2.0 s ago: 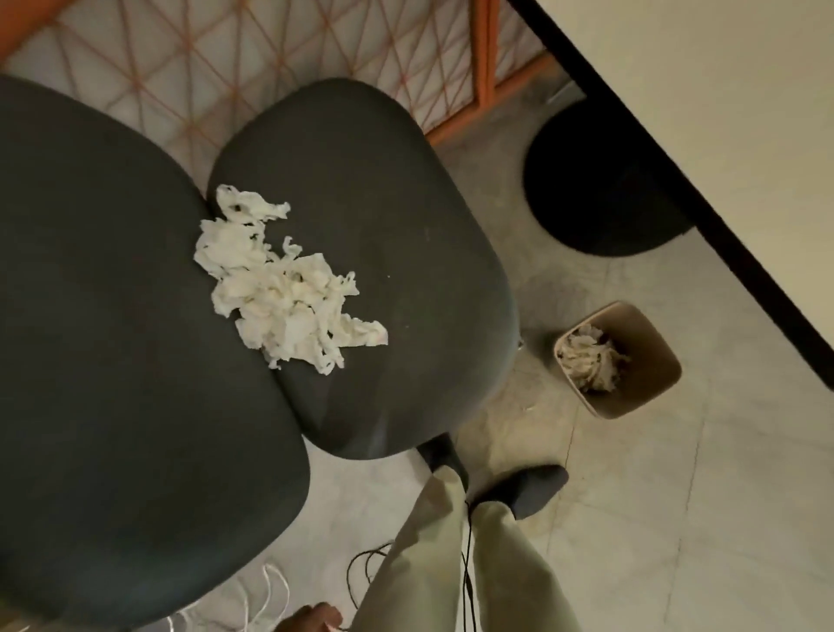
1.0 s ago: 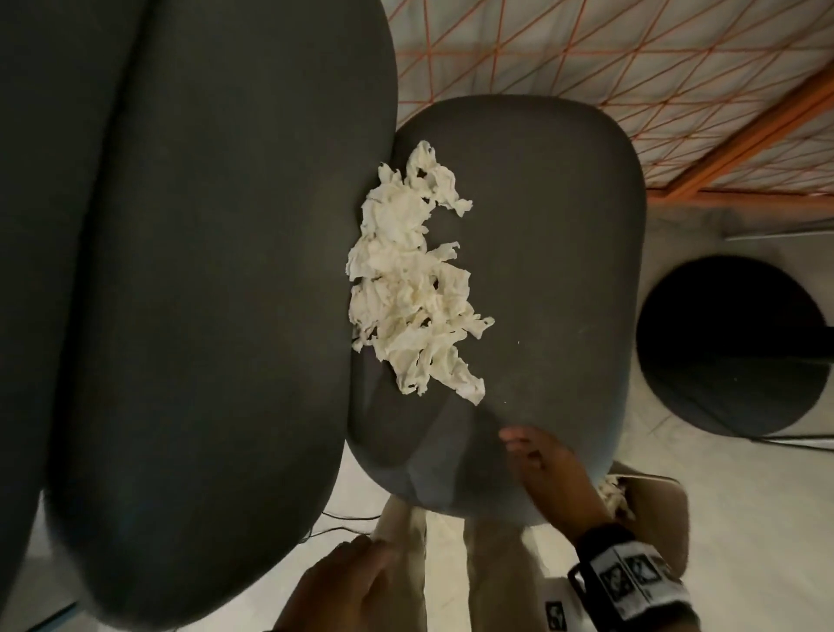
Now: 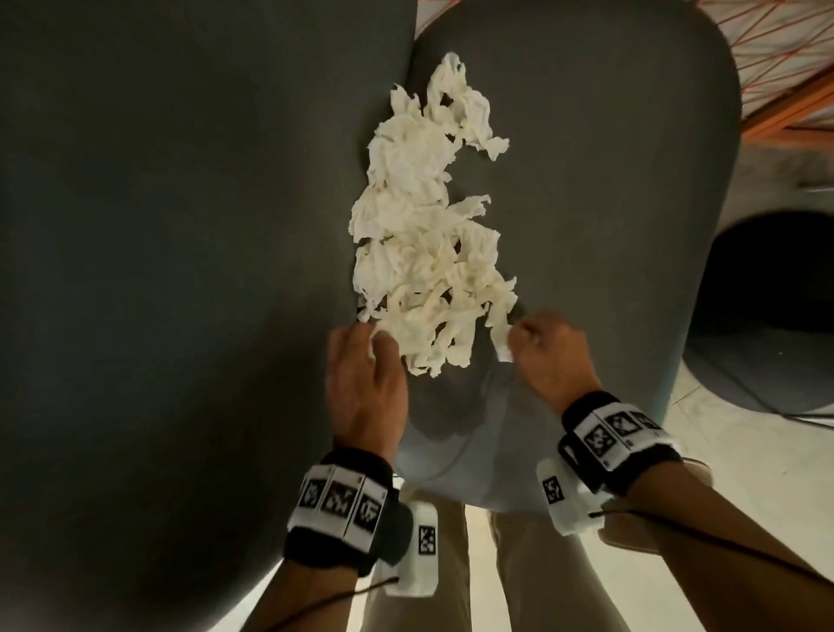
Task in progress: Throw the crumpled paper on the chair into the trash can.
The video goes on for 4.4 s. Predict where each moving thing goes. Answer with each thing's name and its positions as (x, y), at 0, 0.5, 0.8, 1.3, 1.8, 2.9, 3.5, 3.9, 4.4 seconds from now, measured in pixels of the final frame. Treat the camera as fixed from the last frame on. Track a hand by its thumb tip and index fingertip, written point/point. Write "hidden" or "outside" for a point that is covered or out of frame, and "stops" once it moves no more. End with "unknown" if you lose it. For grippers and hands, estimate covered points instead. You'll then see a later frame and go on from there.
crumpled white paper: (417, 332) (424, 328) (426, 346) (427, 369) (456, 371) (417, 358) (403, 323) (400, 290) (409, 310)
crumpled white paper: (503, 339) (512, 321) (510, 312) (547, 339) (509, 297) (469, 318) (538, 284) (516, 284) (498, 287)
left hand: (385, 332)/(388, 334) (431, 328)/(408, 325) (420, 358)/(415, 369) (404, 363)/(399, 379) (458, 353)/(447, 354) (410, 330)/(398, 324) (396, 314)/(383, 305) (390, 302)/(385, 275) (400, 314)/(399, 296)
right hand: (519, 332)/(515, 350) (501, 282)/(496, 262) (507, 280)/(512, 282) (561, 321)/(541, 316) (506, 286)/(515, 303) (450, 284)/(460, 281) (539, 276)/(543, 295) (505, 259)/(523, 237) (498, 268)/(494, 242)

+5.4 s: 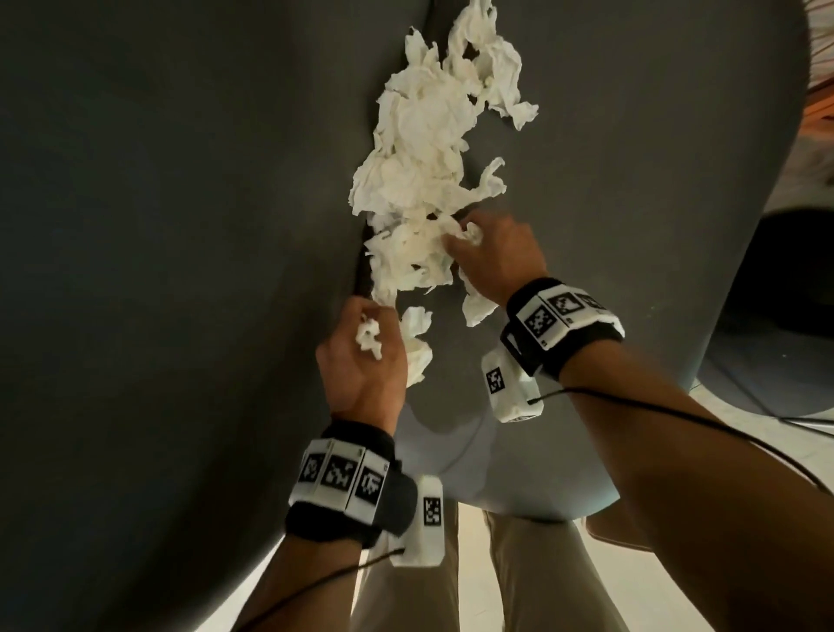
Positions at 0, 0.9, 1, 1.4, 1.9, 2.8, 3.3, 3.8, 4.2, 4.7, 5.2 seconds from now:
crumpled white paper: (408, 345) (433, 332) (427, 343) (425, 386) (450, 312) (441, 260) (431, 286) (498, 356) (506, 385) (488, 426) (518, 523)
crumpled white paper: (474, 289) (543, 334) (530, 330) (508, 305) (517, 337) (496, 300) (549, 308) (639, 392) (654, 471) (554, 432) (582, 571)
left hand: (382, 305)/(388, 313) (415, 318)/(409, 308) (404, 313)/(406, 338) (406, 373)/(411, 356) (434, 292)/(431, 279) (427, 233)/(388, 167) (414, 247)/(401, 263) (512, 316)/(494, 305) (501, 353)/(545, 360) (537, 386)/(521, 398) (529, 510)/(556, 519)
right hand: (444, 231)/(453, 226) (554, 300)/(551, 290) (533, 280)/(528, 272) (487, 256)/(497, 244) (508, 300)/(514, 281) (464, 220)/(466, 174) (554, 243)/(558, 270) (655, 325)/(660, 330) (677, 441)/(714, 458) (583, 385)/(627, 367) (628, 553)/(635, 555)

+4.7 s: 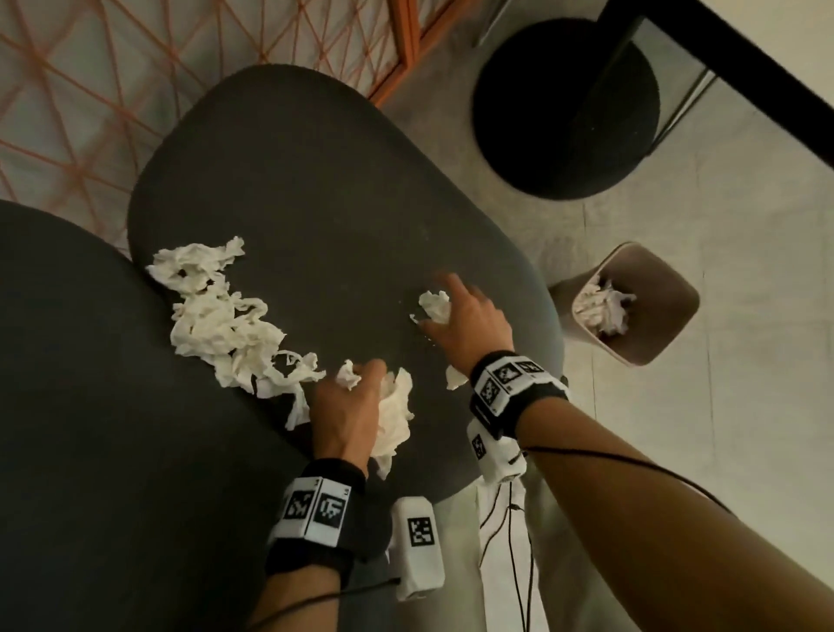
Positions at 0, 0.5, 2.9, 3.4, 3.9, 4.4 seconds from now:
crumpled white paper: (388, 410) (489, 433) hidden hidden hidden hidden
crumpled white paper: (452, 358) (584, 404) hidden hidden hidden hidden
left hand: (382, 357)/(385, 374) (491, 417)/(501, 402) unknown
right hand: (425, 318)/(434, 279) (589, 357)/(593, 354) unknown

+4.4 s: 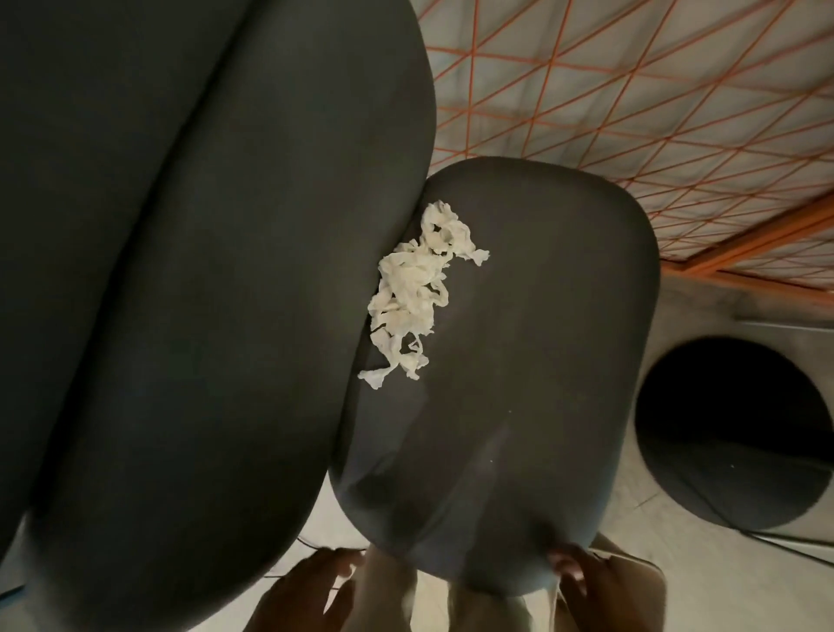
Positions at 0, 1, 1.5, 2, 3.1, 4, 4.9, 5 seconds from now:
crumpled white paper: (408, 293) (414, 290) (422, 286) (412, 294) (396, 308) (420, 328) (392, 368) (405, 362)
crumpled white paper: (450, 233) (439, 231) (500, 288) (450, 296) (448, 311) (501, 349) (480, 339) (489, 350)

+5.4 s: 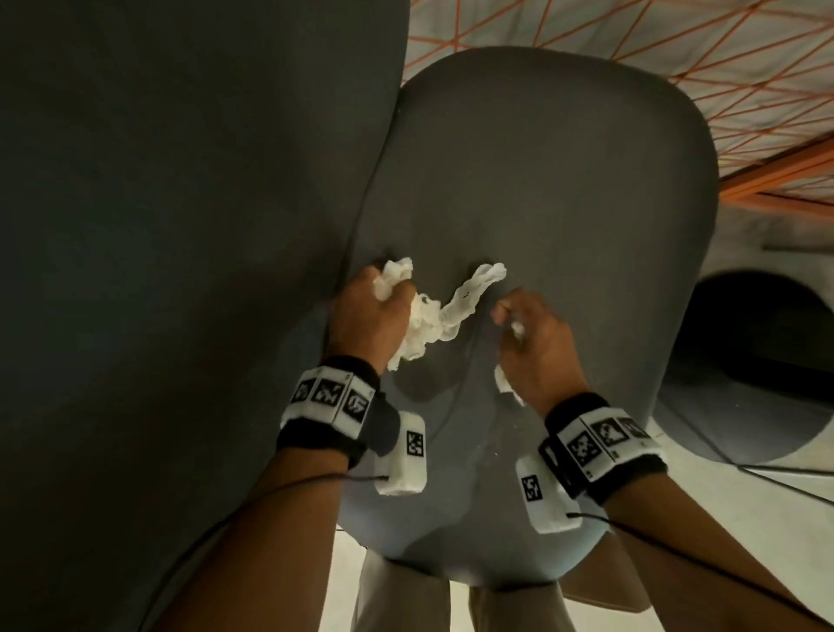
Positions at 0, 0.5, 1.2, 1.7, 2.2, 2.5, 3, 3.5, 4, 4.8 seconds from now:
crumpled white paper: (407, 317) (341, 405) (366, 434) (329, 603) hidden hidden hidden hidden outside (612, 584)
crumpled white paper: (509, 365) (462, 292) (371, 319) (472, 406) hidden hidden hidden hidden outside (622, 615)
left hand: (404, 280)/(399, 285) (327, 391)/(341, 406) (365, 400)/(367, 417) (319, 584)/(325, 543) unknown
right hand: (512, 337)/(496, 324) (452, 312)/(462, 310) (371, 338)/(378, 311) (433, 337)/(446, 375) unknown

